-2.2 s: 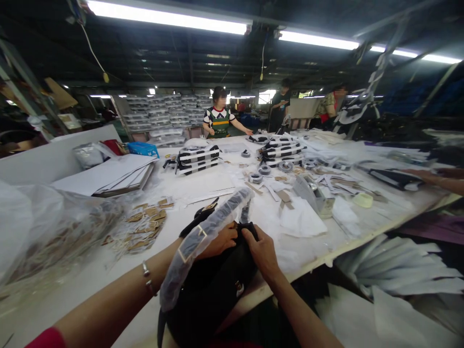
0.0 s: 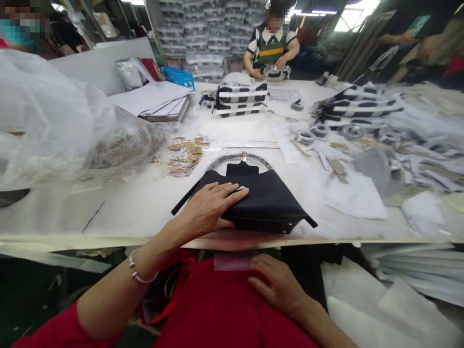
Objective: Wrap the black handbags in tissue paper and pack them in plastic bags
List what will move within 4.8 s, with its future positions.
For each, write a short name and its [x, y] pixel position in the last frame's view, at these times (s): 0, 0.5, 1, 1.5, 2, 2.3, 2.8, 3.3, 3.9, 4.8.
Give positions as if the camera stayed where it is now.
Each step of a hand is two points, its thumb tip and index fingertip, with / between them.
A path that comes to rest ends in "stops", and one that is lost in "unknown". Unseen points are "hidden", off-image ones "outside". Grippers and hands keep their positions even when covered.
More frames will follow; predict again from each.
black handbag with wrapped handle: [250, 200] [248, 203] [247, 204] [245, 200] [235, 201] [238, 202] [239, 204] [242, 197] stops
small translucent wrapping sheet: [233, 262] [250, 257] [386, 190] hidden hidden hidden hidden hidden hidden hidden
small white clasp film: [241, 189] [241, 189] [244, 191] [249, 175] hidden hidden hidden hidden hidden hidden
left hand: [234, 223]/[248, 190] [230, 200]/[239, 185] [236, 191]/[234, 196] [244, 173]/[243, 179] [59, 178]/[69, 161] unknown
right hand: [255, 283]/[249, 275] [262, 266]/[257, 271] [382, 206]/[384, 204] [276, 197]/[272, 196] [253, 202]/[252, 206] [277, 178]/[272, 183] [270, 208]/[268, 188] [258, 207]/[246, 185] [244, 198]/[240, 183] [251, 196]/[245, 187]

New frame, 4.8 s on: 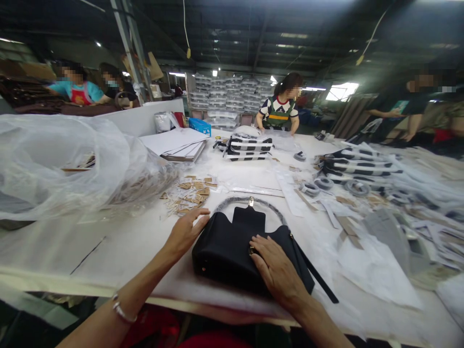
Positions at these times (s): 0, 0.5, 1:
black handbag with wrapped handle: [245, 253] [241, 244] [254, 227]
left hand: [208, 219]/[211, 216] [220, 216]/[219, 215] [236, 241]/[228, 228]
right hand: [257, 256]/[250, 243] [295, 255]/[291, 241] [304, 229]/[298, 224]

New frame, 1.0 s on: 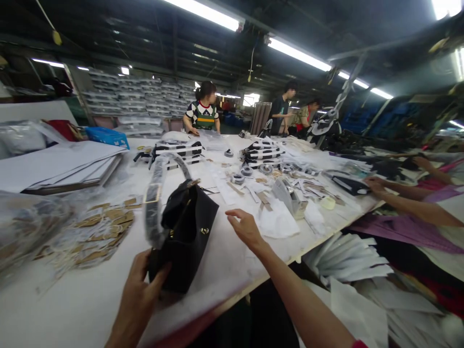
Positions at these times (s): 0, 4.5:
black handbag with wrapped handle: [185, 235] [202, 220]
left hand: [164, 261]/[154, 251] [176, 279]/[171, 265]
right hand: [230, 216]/[225, 213] [323, 194]/[327, 195]

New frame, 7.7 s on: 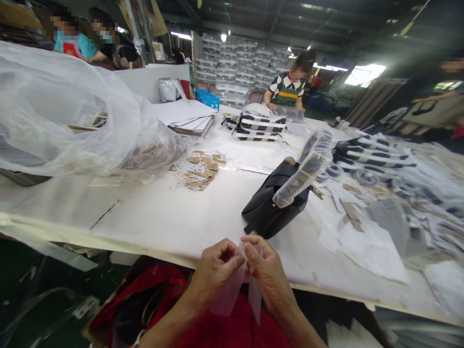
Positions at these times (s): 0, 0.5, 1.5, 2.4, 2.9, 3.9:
black handbag with wrapped handle: [278, 201] [276, 200] [278, 202] [282, 198] [285, 192] [282, 194]
translucent plastic sleeve: [229, 287] [217, 266] [217, 265] [263, 215] [250, 225] [251, 223]
translucent plastic sleeve: [255, 296] [261, 280] [262, 278] [286, 275] hidden hidden
left hand: [242, 257]/[237, 262] [228, 251]/[224, 255] [232, 250]/[228, 252] [268, 198]/[266, 208] [270, 195]/[261, 200] [266, 199]/[257, 211]
right hand: [247, 243]/[247, 244] [249, 229]/[252, 237] [250, 233]/[256, 244] [279, 223]/[273, 225] [267, 202]/[263, 217] [265, 208]/[264, 216]

